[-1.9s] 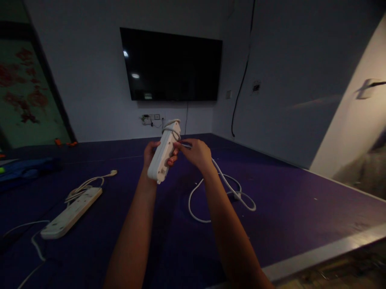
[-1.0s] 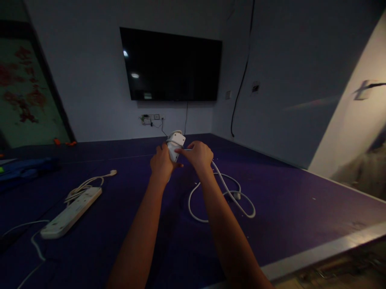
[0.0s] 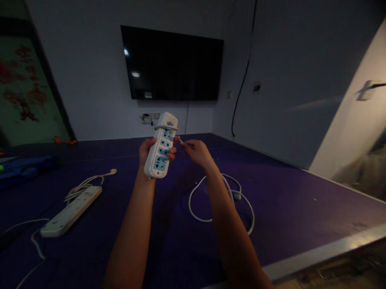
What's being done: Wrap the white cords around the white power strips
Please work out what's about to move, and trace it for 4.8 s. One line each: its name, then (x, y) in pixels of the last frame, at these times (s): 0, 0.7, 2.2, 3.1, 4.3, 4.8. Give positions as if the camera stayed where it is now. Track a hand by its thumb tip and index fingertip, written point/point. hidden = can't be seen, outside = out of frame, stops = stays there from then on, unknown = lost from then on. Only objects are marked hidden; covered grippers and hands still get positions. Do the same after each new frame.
white power strip with blue sockets and cord: (162, 145) (165, 151) (174, 152) (170, 148) (153, 144) (159, 165)
left hand: (158, 139)/(173, 132) (163, 141)/(177, 142) (184, 160)/(176, 141) (168, 144)/(178, 143) (150, 144)/(167, 135) (161, 171)/(170, 157)
right hand: (180, 144)/(181, 149) (180, 144)/(189, 150) (188, 141)/(195, 143) (176, 146)/(185, 137) (201, 140)/(199, 139) (231, 128)/(225, 125)

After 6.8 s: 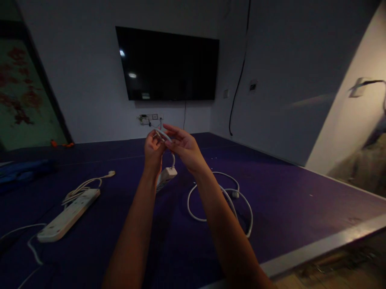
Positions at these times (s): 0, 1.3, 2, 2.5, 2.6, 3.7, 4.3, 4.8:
white power strip with blue sockets and cord: (163, 178) (147, 182) (166, 187) (166, 190) (165, 190) (159, 182) (166, 189) (163, 193)
left hand: (170, 141)/(161, 131) (102, 130)/(109, 148) (196, 151)/(187, 158) (197, 152)/(189, 159) (192, 147)/(183, 155) (149, 132)/(148, 142) (196, 155)/(181, 147) (203, 159)/(189, 152)
right hand: (164, 142)/(163, 126) (200, 156)/(206, 168) (231, 121)/(219, 121) (205, 123)/(197, 124) (201, 126)/(194, 128) (182, 147)/(183, 151) (221, 125)/(217, 131) (223, 121)/(213, 122)

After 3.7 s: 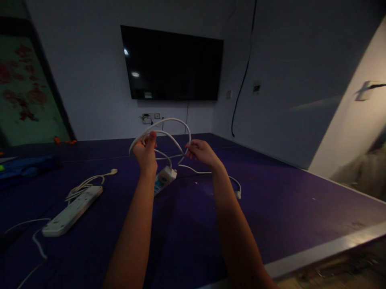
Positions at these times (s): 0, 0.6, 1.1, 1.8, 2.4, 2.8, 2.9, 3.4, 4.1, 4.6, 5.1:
white power strip with blue sockets and cord: (162, 181) (168, 189) (165, 193) (165, 192) (164, 189) (164, 187) (163, 187) (165, 191) (167, 195) (165, 192) (162, 191)
left hand: (154, 131)/(151, 141) (199, 155)/(184, 147) (206, 159)/(192, 152) (181, 139)/(183, 150) (162, 131)/(169, 145) (156, 130)/(163, 143) (157, 130)/(163, 141) (199, 150)/(192, 144) (217, 170)/(212, 173) (192, 143)/(192, 154) (171, 130)/(171, 145)
right hand: (185, 147)/(186, 151) (224, 126)/(221, 131) (227, 122)/(216, 122) (204, 135)/(201, 139) (184, 164)/(185, 167) (184, 168)/(181, 169) (186, 160)/(183, 162) (206, 129)/(200, 129) (220, 120)/(212, 113) (218, 123)/(211, 124) (193, 143)/(199, 120)

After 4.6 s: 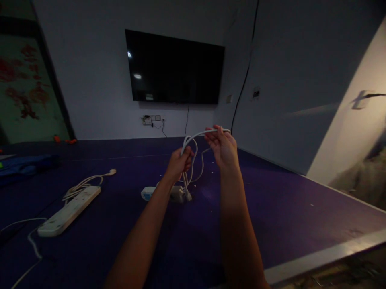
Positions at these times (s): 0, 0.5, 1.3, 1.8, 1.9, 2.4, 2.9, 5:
white power strip with blue sockets and cord: (163, 194) (161, 193) (142, 187) (136, 189) (143, 188) (166, 188) (172, 192) (193, 184)
left hand: (192, 146)/(191, 156) (171, 132)/(171, 147) (93, 126)/(107, 138) unknown
right hand: (218, 127)/(211, 128) (193, 146)/(199, 123) (206, 154)/(203, 148) (218, 146)/(213, 149) (213, 142)/(209, 147) (189, 138)/(175, 146) (177, 146)/(169, 155) (224, 137)/(215, 148)

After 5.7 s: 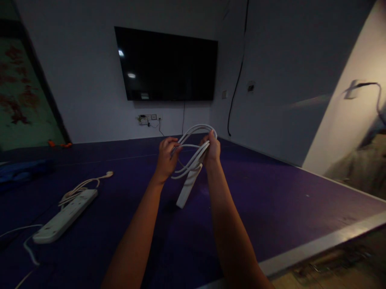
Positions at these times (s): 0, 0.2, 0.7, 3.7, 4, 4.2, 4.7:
white power strip with blue sockets and cord: (189, 185) (190, 184) (191, 185) (188, 183) (152, 169) (142, 165) (141, 186)
left hand: (181, 148)/(183, 147) (177, 142)/(178, 144) (153, 134)/(152, 133) (186, 174)/(191, 184) (148, 161)/(160, 167) (134, 156)/(149, 159) (140, 178)/(149, 186)
right hand: (212, 127)/(206, 143) (208, 128)/(203, 143) (206, 127)/(196, 148) unknown

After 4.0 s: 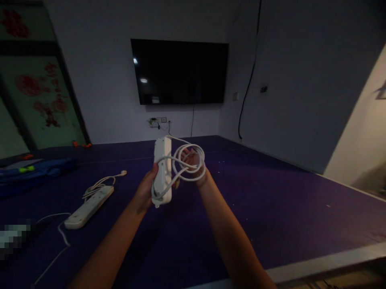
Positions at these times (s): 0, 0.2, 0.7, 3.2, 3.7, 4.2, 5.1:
white power strip with blue sockets and cord: (162, 170) (153, 166) (152, 185) (120, 195) stops
left hand: (159, 162)/(170, 169) (147, 157)/(160, 161) (152, 178)/(159, 185) (128, 184)/(121, 191) (126, 191)/(116, 192) unknown
right hand: (190, 148)/(184, 149) (178, 155)/(168, 156) (191, 148)/(180, 143) (183, 158)/(177, 157) (184, 156)/(178, 157) (188, 155)/(181, 154) unknown

